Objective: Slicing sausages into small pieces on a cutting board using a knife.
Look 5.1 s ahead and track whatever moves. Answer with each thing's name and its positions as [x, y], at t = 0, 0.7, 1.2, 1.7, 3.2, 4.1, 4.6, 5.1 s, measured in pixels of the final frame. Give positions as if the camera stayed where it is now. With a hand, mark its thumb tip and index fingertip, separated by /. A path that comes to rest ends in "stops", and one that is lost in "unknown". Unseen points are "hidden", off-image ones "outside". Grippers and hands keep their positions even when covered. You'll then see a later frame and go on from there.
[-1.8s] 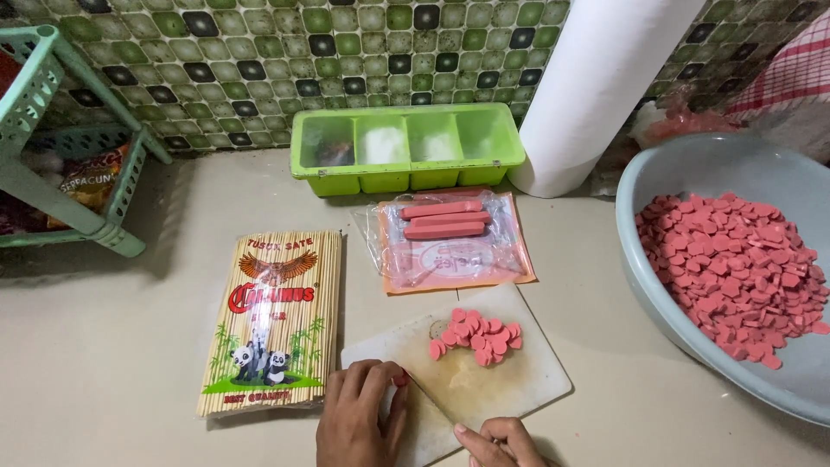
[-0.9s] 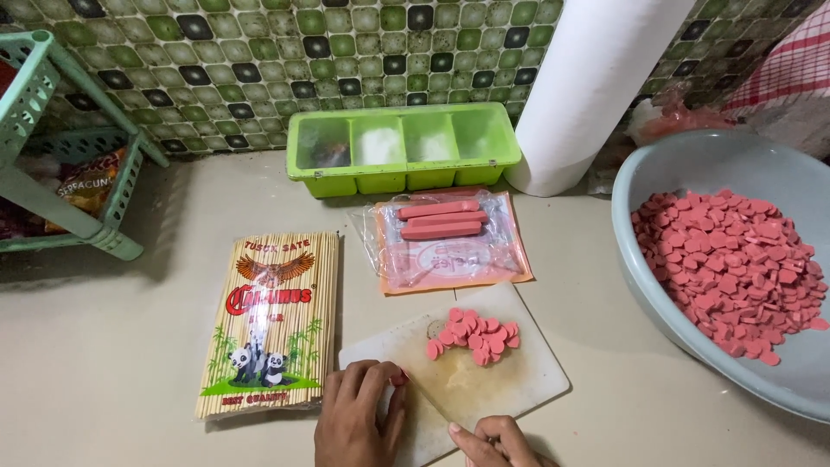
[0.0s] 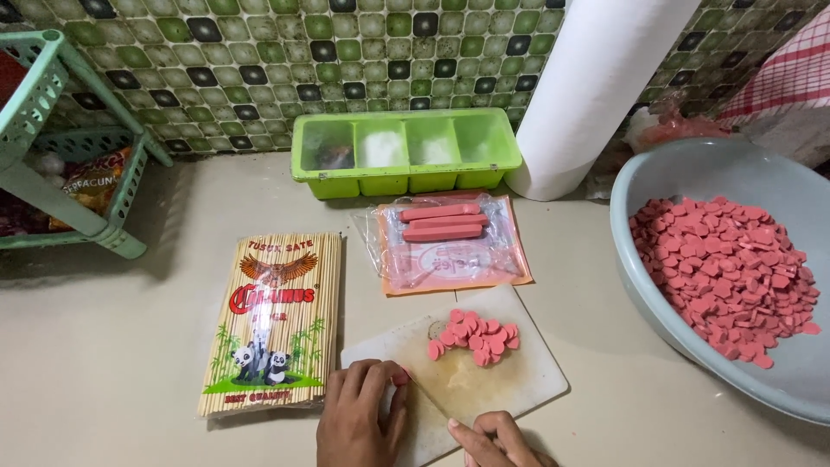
green-handled knife: [438, 409] [443, 408] [448, 405] [477, 391] [443, 414] stops
thin pink sausage slice: hidden [406, 373] [416, 363] [435, 348] hidden hidden hidden hidden
right hand: [482, 442]/[451, 418] [487, 449]/[453, 418] [495, 451]/[461, 417] [502, 438]/[490, 404] [484, 444]/[457, 429] [453, 434]/[474, 454] [461, 443]/[452, 443] [472, 440]/[448, 429]

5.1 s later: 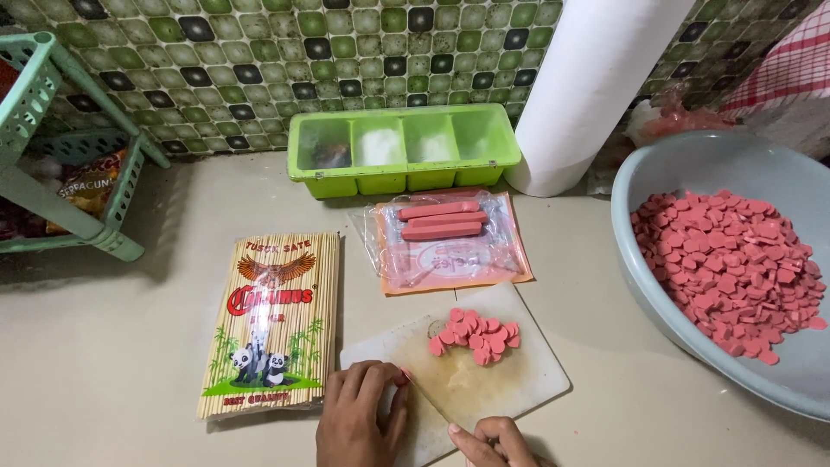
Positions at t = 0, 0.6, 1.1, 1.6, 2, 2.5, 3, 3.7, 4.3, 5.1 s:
green-handled knife: [438, 411] [439, 411] [441, 411] [450, 407] [462, 400] [462, 400] [465, 398] [444, 412] stops
thin pink sausage slice: hidden hidden [408, 374] [416, 367] [431, 357] [434, 351] stops
left hand: [402, 392]/[400, 379] [401, 389]/[400, 378] [402, 389]/[399, 381] [402, 391]/[397, 383] [398, 394]/[406, 363] [396, 398]/[428, 353] [399, 388]/[399, 353] [401, 381]/[397, 375] stops
right hand: [472, 439]/[448, 429] [476, 440]/[448, 425] [486, 442]/[454, 424] [498, 452]/[463, 422] [500, 452]/[473, 412] [498, 450]/[468, 414] [503, 448]/[476, 410] [481, 449]/[457, 426] [465, 441]/[456, 428] [466, 440]/[452, 429]

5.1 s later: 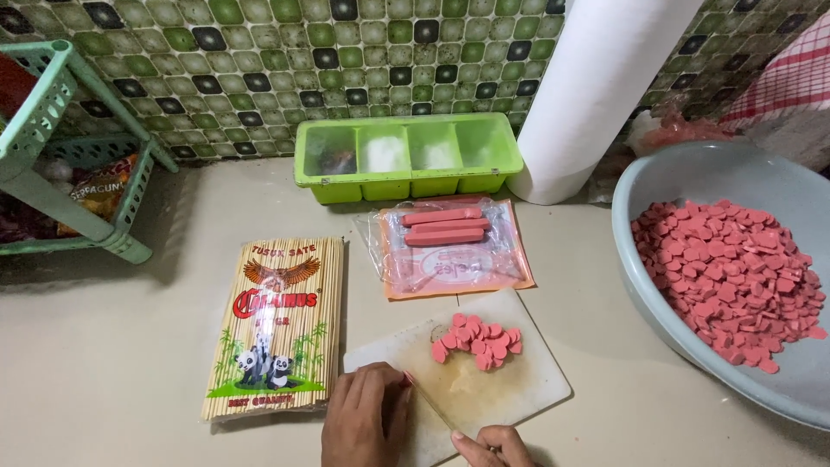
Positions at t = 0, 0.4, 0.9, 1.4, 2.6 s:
right hand: [468, 445]/[453, 433] [461, 448]/[452, 433] [457, 447]/[455, 450] [467, 444]/[449, 435] [484, 454]/[455, 429]

